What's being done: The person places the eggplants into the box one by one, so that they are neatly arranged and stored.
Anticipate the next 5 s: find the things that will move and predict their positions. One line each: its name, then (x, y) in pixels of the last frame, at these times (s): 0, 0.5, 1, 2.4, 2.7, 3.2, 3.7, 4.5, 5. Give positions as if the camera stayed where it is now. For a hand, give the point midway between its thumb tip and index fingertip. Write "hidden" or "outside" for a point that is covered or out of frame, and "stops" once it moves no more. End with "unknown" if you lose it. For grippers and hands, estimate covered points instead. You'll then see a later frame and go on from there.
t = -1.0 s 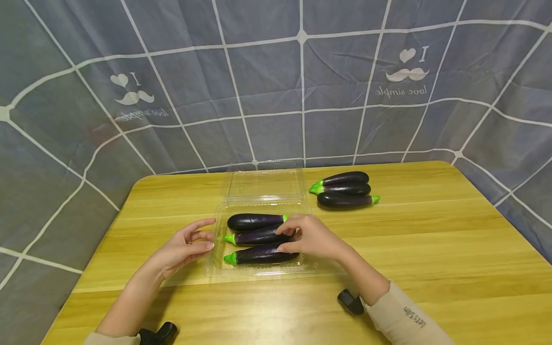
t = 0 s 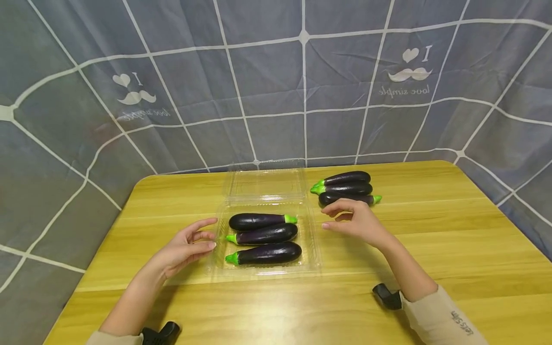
dark purple eggplant with green stem: (348, 197) (348, 197) (348, 197) (348, 197) (348, 197) (348, 201) (345, 201) (342, 206) (341, 207)
right hand: (321, 220) (339, 220) (355, 218) (362, 199) (362, 198) (360, 200) (357, 204) (351, 210) (350, 211)

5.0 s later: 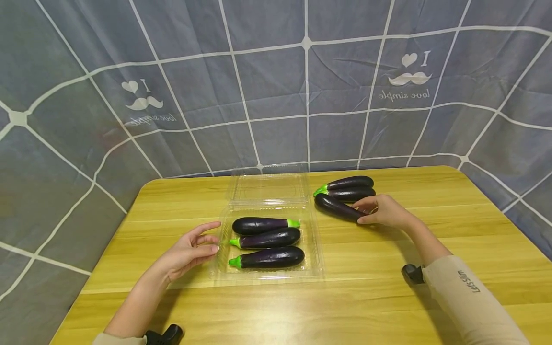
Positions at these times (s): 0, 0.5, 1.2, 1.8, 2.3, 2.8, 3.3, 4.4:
dark purple eggplant with green stem: (344, 210) (345, 212) (345, 211) (342, 211) (330, 219) (314, 229) (294, 242) (263, 258)
right hand: (353, 216) (354, 217) (356, 216) (355, 217) (344, 223) (328, 232) (308, 243) (276, 262)

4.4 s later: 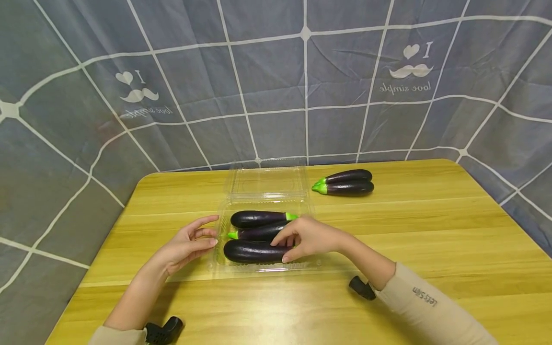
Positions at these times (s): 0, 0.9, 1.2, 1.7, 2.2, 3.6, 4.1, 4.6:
right hand: (275, 256) (274, 254) (277, 252) (289, 245) (306, 235) (342, 215) (346, 204) (355, 192)

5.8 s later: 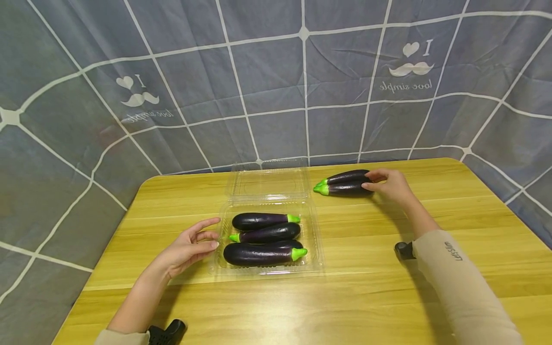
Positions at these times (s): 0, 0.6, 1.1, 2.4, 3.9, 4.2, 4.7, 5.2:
dark purple eggplant with green stem: (345, 189) (345, 189) (346, 190) (343, 192) (350, 188) (345, 189) (335, 195) (318, 206)
right hand: (362, 181) (361, 181) (361, 184) (358, 191) (368, 185) (363, 188) (353, 193) (337, 202)

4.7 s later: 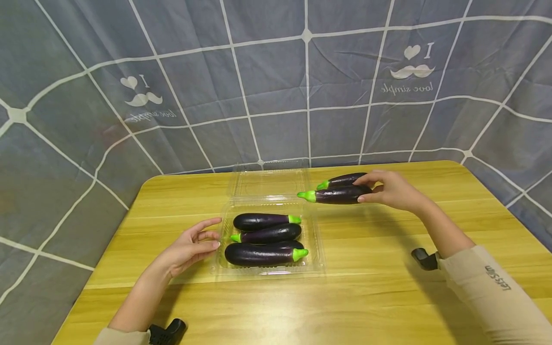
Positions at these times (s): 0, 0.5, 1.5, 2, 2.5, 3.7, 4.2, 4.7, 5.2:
dark purple eggplant with green stem: (336, 196) (320, 206) (292, 226) (279, 234) (272, 234) stops
right hand: (354, 194) (339, 203) (309, 223) (296, 230) (289, 232) (285, 231) (285, 230) (295, 221) (314, 210)

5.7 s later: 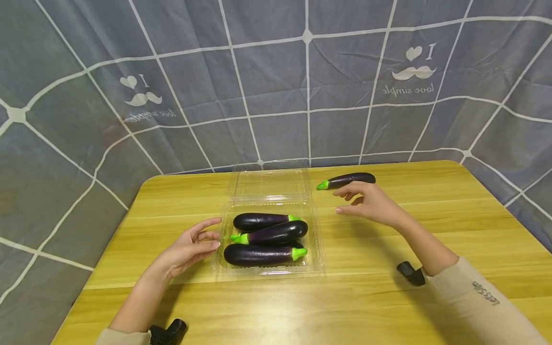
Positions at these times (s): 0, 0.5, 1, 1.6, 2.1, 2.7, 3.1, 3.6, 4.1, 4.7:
right hand: (333, 204) (354, 198) (366, 189) (365, 177) (359, 177) (352, 177) (353, 179) (355, 184) (357, 187) (352, 183)

